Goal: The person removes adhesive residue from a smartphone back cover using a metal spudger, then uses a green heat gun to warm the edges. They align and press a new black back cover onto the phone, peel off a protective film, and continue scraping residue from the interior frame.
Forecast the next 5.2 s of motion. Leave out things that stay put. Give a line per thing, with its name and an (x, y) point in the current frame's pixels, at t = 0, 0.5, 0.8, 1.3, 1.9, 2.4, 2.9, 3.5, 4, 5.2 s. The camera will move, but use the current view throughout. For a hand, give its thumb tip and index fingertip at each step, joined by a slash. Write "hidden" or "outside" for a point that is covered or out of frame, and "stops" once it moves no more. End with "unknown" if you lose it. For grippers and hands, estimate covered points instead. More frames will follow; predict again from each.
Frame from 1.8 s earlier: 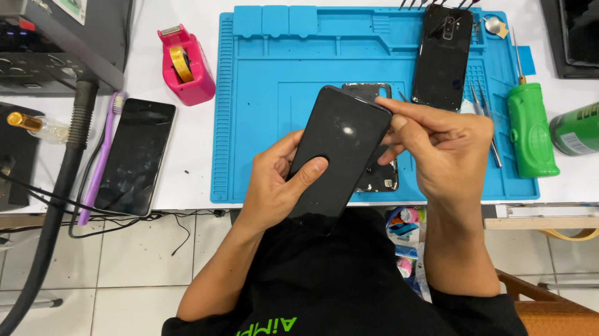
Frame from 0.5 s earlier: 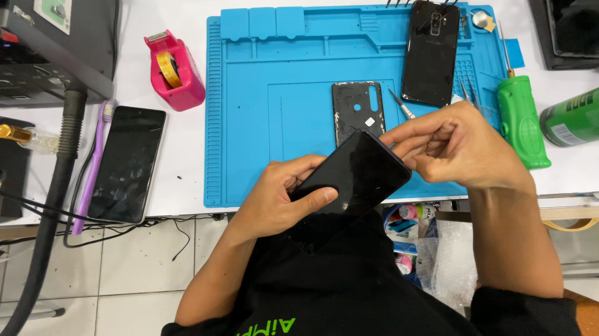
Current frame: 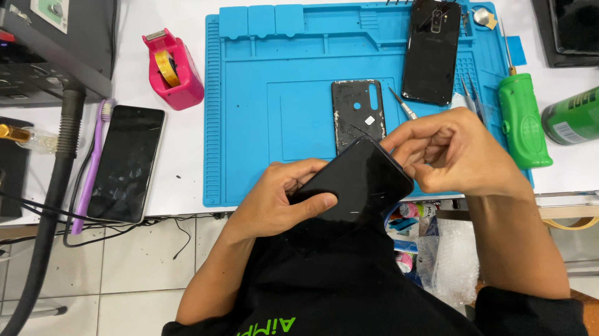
purple-edged smartphone without back cover: (348, 194) (352, 196) (346, 202) (346, 205) (324, 187) (268, 99) (274, 110) (295, 142) (305, 153) (315, 159)
left hand: (335, 202)/(342, 184) (339, 209)/(344, 195) (342, 212)/(345, 201) (343, 215)/(344, 204) (292, 200)/(324, 150) (231, 74)/(231, 57) (247, 86)/(245, 66) (285, 104)/(286, 96) (301, 121)/(304, 107) (315, 138)/(317, 122)
right hand: (417, 173)/(379, 159) (396, 169)/(363, 149) (397, 167)/(366, 160) (396, 168)/(367, 166) (394, 148)/(381, 142) (353, 157)/(348, 146) (346, 174)/(338, 155) (338, 169)/(329, 161) (348, 162)/(342, 118) (357, 125)/(346, 108)

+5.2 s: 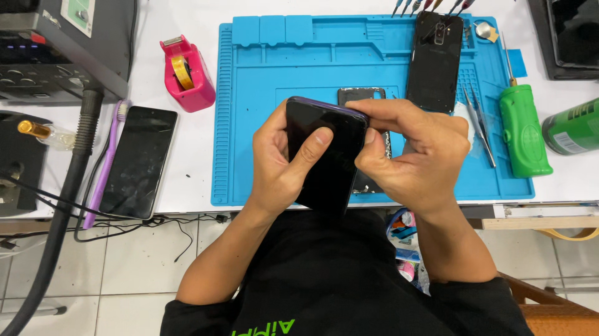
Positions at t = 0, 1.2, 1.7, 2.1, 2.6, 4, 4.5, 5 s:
purple-edged smartphone without back cover: (326, 157) (370, 106) (369, 123) (359, 123) (384, 116) (346, 104) (343, 105) (325, 122)
left hand: (327, 136)/(328, 122) (367, 198)/(353, 101) (397, 227)/(378, 148) (393, 226)/(370, 147) (363, 206)/(355, 193) (324, 160)/(333, 106) (315, 162)/(325, 102) (307, 131)/(291, 68)
right hand: (367, 126)/(357, 110) (359, 194)/(354, 99) (396, 189)/(361, 121) (391, 185)/(339, 116) (424, 178)/(367, 103) (322, 191)/(366, 96) (320, 179)/(361, 97) (315, 197)/(354, 107)

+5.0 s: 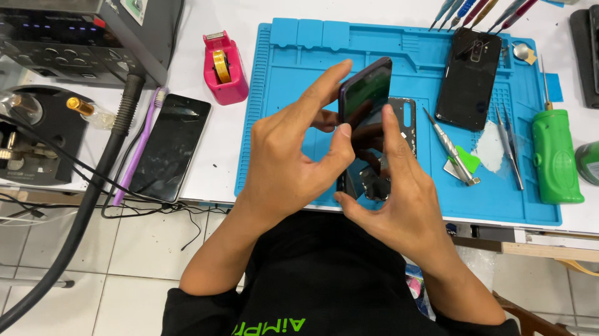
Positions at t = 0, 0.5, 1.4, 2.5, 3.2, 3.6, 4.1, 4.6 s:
purple-edged smartphone without back cover: (363, 126) (325, 136) (337, 143) (361, 141) (360, 146) (360, 150) (362, 163) (362, 168)
left hand: (346, 133)/(342, 71) (316, 102)/(318, 83) (365, 170)/(311, 68) (367, 188)/(349, 79) (347, 185)/(355, 94) (336, 185)/(364, 101) (342, 194)/(380, 123) (343, 199)/(381, 124)
right hand: (340, 199)/(392, 114) (377, 165)/(376, 138) (368, 184)/(364, 151) (403, 158)/(403, 118) (411, 149)/(404, 132) (410, 155)/(405, 143) (419, 176)/(404, 150) (422, 177)/(404, 152)

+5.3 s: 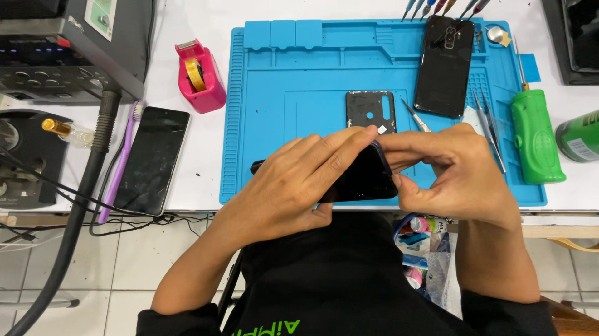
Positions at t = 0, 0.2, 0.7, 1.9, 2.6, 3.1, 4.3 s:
purple-edged smartphone without back cover: (342, 175) (341, 177) (343, 181) (319, 156) (308, 169) (302, 168) (301, 140)
left hand: (322, 203)/(369, 139) (323, 202)/(371, 141) (323, 201)/(374, 146) (299, 158)/(338, 115) (302, 159)/(333, 151) (300, 163)/(322, 166) (290, 165)/(294, 115)
right hand: (396, 179)/(375, 145) (392, 176)/(376, 147) (391, 168)/(377, 155) (392, 152)/(372, 135) (385, 173)/(373, 165) (375, 187)/(367, 181) (330, 179)/(350, 98)

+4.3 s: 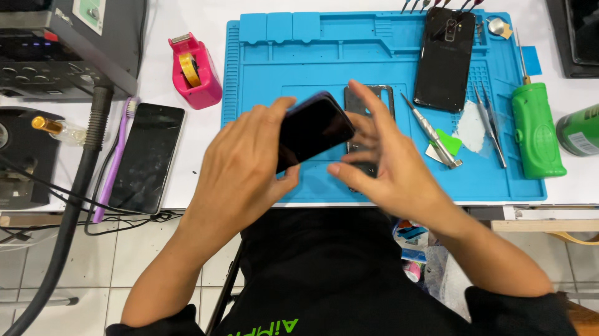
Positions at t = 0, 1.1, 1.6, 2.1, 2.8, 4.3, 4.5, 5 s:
purple-edged smartphone without back cover: (299, 135) (305, 148) (305, 144) (311, 146) (313, 146) (338, 155) (339, 155) (334, 160)
left hand: (288, 162)/(291, 110) (282, 168)/(298, 105) (282, 166)/(296, 118) (289, 138)/(296, 127) (298, 144)/(301, 111) (310, 107)/(310, 85) (303, 99)/(310, 82) (303, 96)/(295, 89)
right hand: (329, 176)/(349, 92) (290, 204)/(323, 102) (288, 203)/(333, 100) (293, 205)/(338, 100) (311, 199)/(335, 98) (377, 155)/(299, 143) (374, 157)/(303, 144) (365, 157)/(295, 145)

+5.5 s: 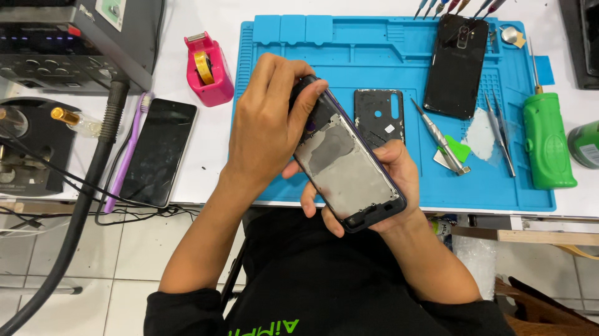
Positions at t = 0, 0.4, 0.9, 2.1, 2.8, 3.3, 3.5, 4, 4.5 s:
purple-edged smartphone without back cover: (339, 157) (358, 150) (356, 150) (310, 159) (310, 160) stops
silver metal spudger: (439, 136) (439, 136) (439, 136) (404, 145) (336, 143) (328, 140) stops
left hand: (320, 86)/(310, 84) (295, 79)/(309, 61) (283, 104)/(315, 74) (281, 114)/(333, 115) (280, 117)/(329, 116) (279, 118)/(322, 124) stops
right hand: (375, 154)/(303, 143) (395, 148)/(319, 129) (392, 137)/(319, 127) (405, 159)/(401, 138) (338, 158)/(334, 151) (324, 150)/(325, 141) (322, 158)/(314, 132) (335, 151)/(321, 144) (331, 157)/(316, 135)

